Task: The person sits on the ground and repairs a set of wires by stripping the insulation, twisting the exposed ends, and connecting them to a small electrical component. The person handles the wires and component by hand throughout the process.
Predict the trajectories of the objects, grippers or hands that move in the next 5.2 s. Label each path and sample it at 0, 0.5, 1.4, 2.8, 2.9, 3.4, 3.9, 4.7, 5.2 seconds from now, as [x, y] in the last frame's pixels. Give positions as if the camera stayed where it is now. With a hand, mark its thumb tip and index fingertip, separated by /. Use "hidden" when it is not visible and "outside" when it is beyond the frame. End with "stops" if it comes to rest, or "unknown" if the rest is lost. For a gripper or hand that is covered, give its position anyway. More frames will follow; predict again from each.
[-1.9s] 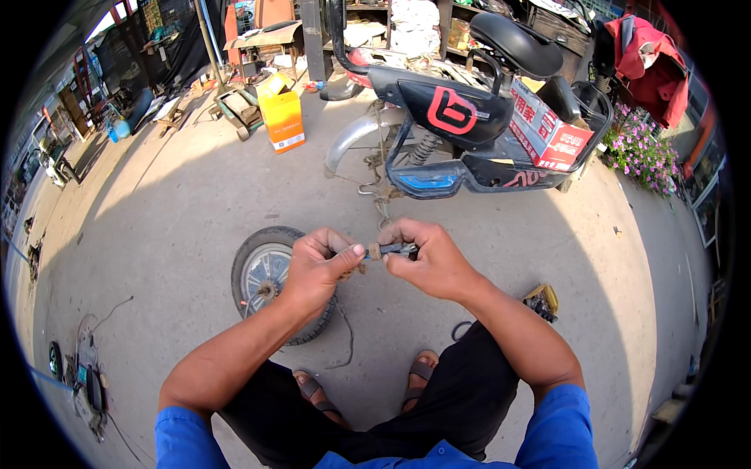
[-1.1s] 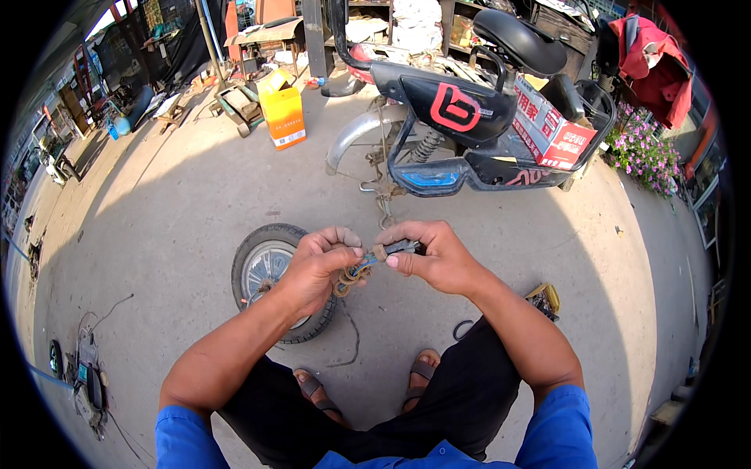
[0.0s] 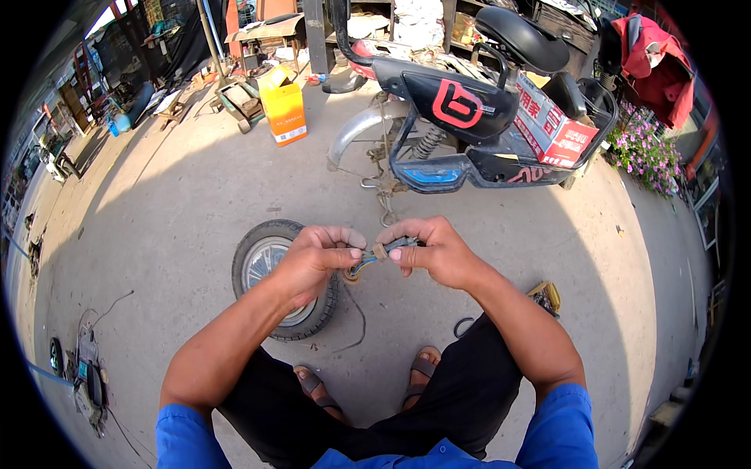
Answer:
motor cable with blue, yellow and green wires and terminals: [366, 259] [367, 250] [362, 251] [360, 252] [361, 253] [362, 256] [366, 253] [352, 269] [357, 266]
rusty axle nut: [380, 251] [377, 247] [372, 245] [398, 230] [398, 229] [384, 240] [384, 241] [374, 247] [375, 248]
left hand: [358, 254]/[364, 245] [367, 249]/[366, 254] [360, 242]/[358, 252] [339, 219]/[346, 231] [343, 219]/[351, 232] [364, 245]/[360, 239] [362, 248]/[357, 257] [356, 252]/[349, 256] [351, 249]/[347, 255]
right hand: [390, 254]/[379, 245] [394, 247]/[385, 231] [394, 244]/[382, 231] [397, 232]/[392, 225] [397, 230]/[394, 224] [383, 245]/[380, 237] [383, 248]/[380, 238] [381, 260]/[379, 243] [389, 255]/[391, 248]

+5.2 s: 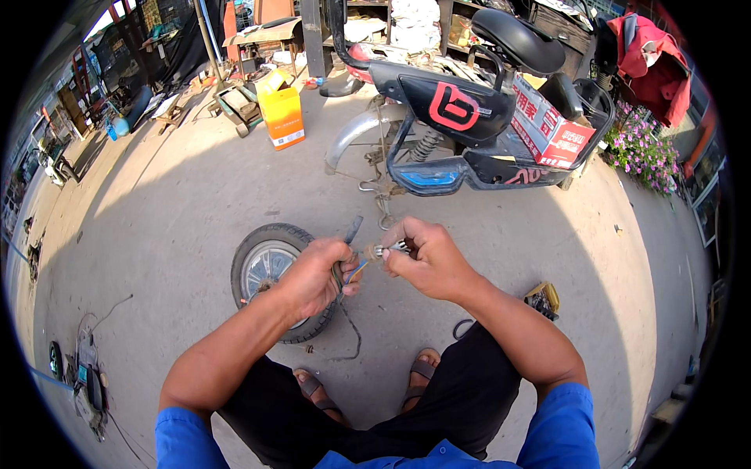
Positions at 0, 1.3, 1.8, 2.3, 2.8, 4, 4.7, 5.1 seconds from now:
left hand: [350, 251]/[345, 258] [360, 248]/[358, 251] [356, 245]/[363, 242] [357, 242]/[358, 244] [335, 230]/[338, 233] [366, 261]/[354, 255] [366, 263]/[342, 257] [361, 258]/[335, 256]
right hand: [387, 258]/[388, 251] [379, 265]/[393, 253] [384, 256]/[402, 248] [382, 261]/[400, 251] [382, 259]/[399, 249] [378, 268]/[375, 248] [375, 271]/[369, 228] [379, 265]/[380, 245]

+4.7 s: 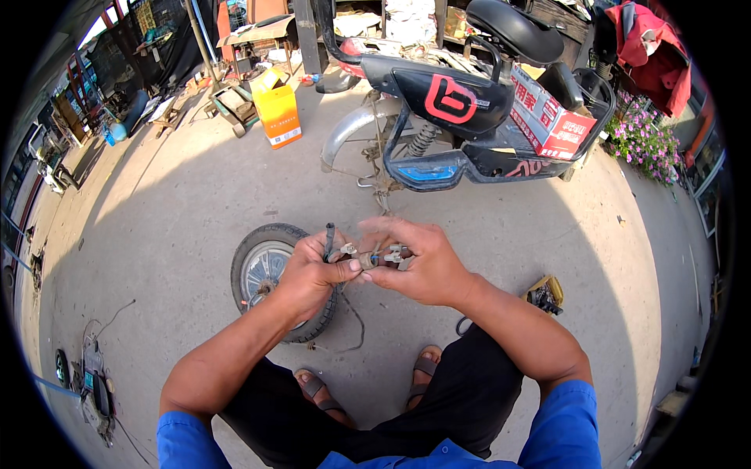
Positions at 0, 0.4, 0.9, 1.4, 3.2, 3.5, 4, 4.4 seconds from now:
rusty axle nut: [367, 260] [377, 255] [369, 255] [370, 247] [366, 248] [366, 248] [366, 243] [363, 242]
left hand: [363, 264]/[338, 259] [357, 259]/[330, 257] [351, 252]/[328, 254] [352, 248]/[345, 246] [355, 243]/[352, 244] [354, 247]/[352, 252] stops
right hand: [371, 272]/[364, 228] [376, 266]/[376, 245] [378, 269]/[373, 250] [377, 255]/[380, 248] [372, 262]/[378, 251] [373, 258]/[377, 248] [373, 252]/[381, 250] [370, 251]/[380, 253]

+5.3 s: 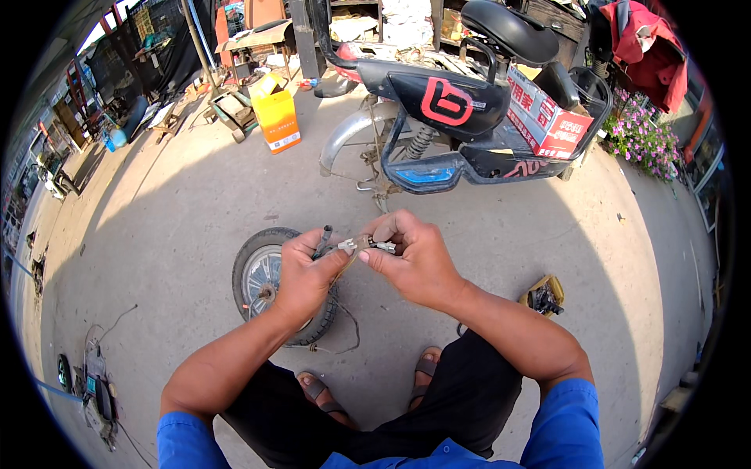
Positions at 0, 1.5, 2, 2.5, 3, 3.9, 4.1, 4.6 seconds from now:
motor cable with blue, yellow and green wires and terminals: [349, 253] [344, 249] [327, 238] [334, 245] [348, 274] [384, 260] [392, 245] [460, 192]
rusty axle nut: [363, 242] [372, 235] [407, 210] hidden hidden hidden hidden hidden
rusty metal axle washers: hidden hidden hidden hidden hidden [318, 352] [328, 352] [335, 340]
left hand: [348, 248]/[344, 253] [358, 249]/[360, 247] [338, 236]/[334, 245] [343, 233]/[344, 239] [357, 243]/[364, 242] [311, 366]/[325, 344] [323, 362]/[332, 347] [329, 348]/[345, 338]
right hand: [367, 254]/[382, 241] [373, 237]/[367, 230] [404, 217]/[409, 216] [397, 290]/[391, 266] [345, 313]/[353, 311] [362, 268]/[365, 286] [371, 249]/[370, 271] [445, 191]/[428, 211]

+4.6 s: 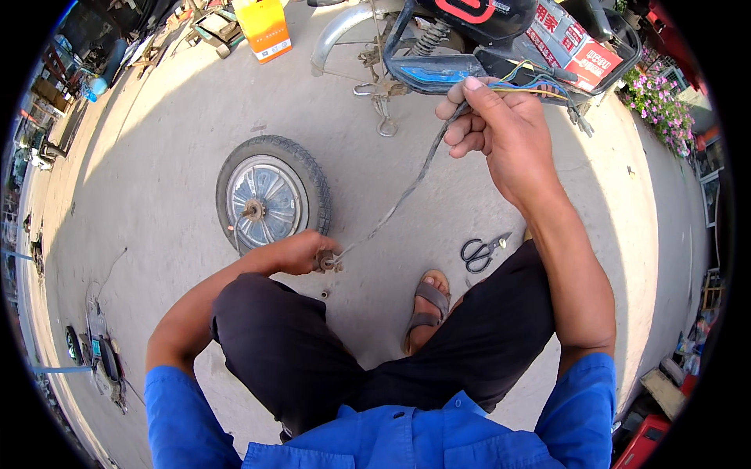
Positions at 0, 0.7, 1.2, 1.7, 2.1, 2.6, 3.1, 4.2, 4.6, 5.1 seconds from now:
motor cable with blue, yellow and green wires and terminals: [481, 91] [454, 101] [425, 115] [411, 143] [406, 150] [413, 140] [405, 167] [406, 172] [406, 172] [397, 172]
rusty metal axle washers: [327, 260] [395, 229] [396, 162] [381, 157] [385, 160] [389, 157] [388, 176] [395, 174] [397, 174] [406, 170]
left hand: [321, 269]/[339, 258] [389, 245]/[404, 229] [408, 178]/[410, 152] [392, 186]/[401, 132] [383, 181]/[393, 135] [384, 177]/[391, 134] [374, 189]/[399, 158] [388, 192]/[389, 161] [385, 185]/[381, 179] [387, 181]/[385, 178]
right hand: [471, 78]/[447, 102] [439, 100]/[424, 124] [438, 100]/[423, 115] [428, 124]/[431, 153] [414, 139]/[416, 163] [456, 126]/[455, 147] [436, 148]/[451, 143] [412, 191]/[407, 163] [412, 193]/[405, 161] [408, 190]/[407, 157]

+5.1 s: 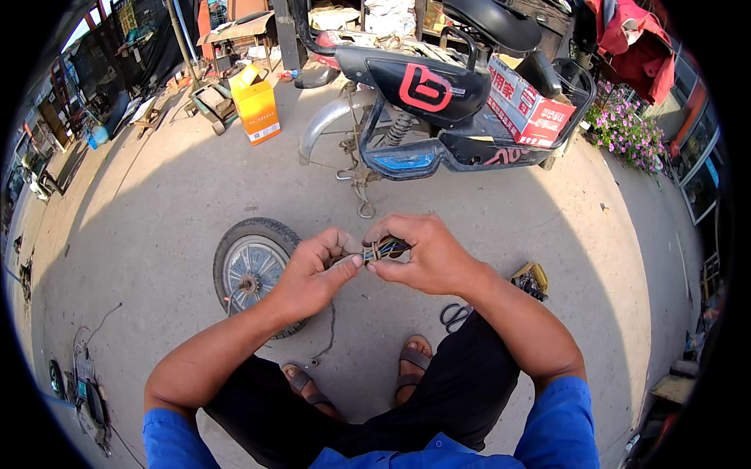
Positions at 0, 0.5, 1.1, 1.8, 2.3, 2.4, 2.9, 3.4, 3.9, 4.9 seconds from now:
motor cable with blue, yellow and green wires and terminals: [368, 253] [366, 250] [368, 253] [357, 252] [356, 254] [356, 254] [358, 262] [352, 262] [352, 244] [362, 243]
rusty metal axle washers: [375, 251] [381, 243] [376, 253] [375, 244] [373, 246] [374, 244] [376, 250] [371, 245] [386, 225] [375, 238]
left hand: [361, 261]/[359, 258] [356, 259]/[358, 255] [364, 250]/[365, 265] [347, 240]/[352, 248] [346, 249]/[355, 252] [347, 249]/[356, 251] [358, 250]/[358, 257] [351, 248]/[356, 252] [319, 221]/[327, 228] [359, 245]/[357, 251]
right hand: [378, 267]/[376, 241] [381, 257]/[384, 235] [379, 266]/[375, 244] [373, 260]/[374, 241] [375, 261]/[370, 241] [376, 259]/[371, 239] [377, 263]/[370, 244] [373, 259]/[368, 240] [381, 239]/[378, 221] [375, 256]/[370, 235]

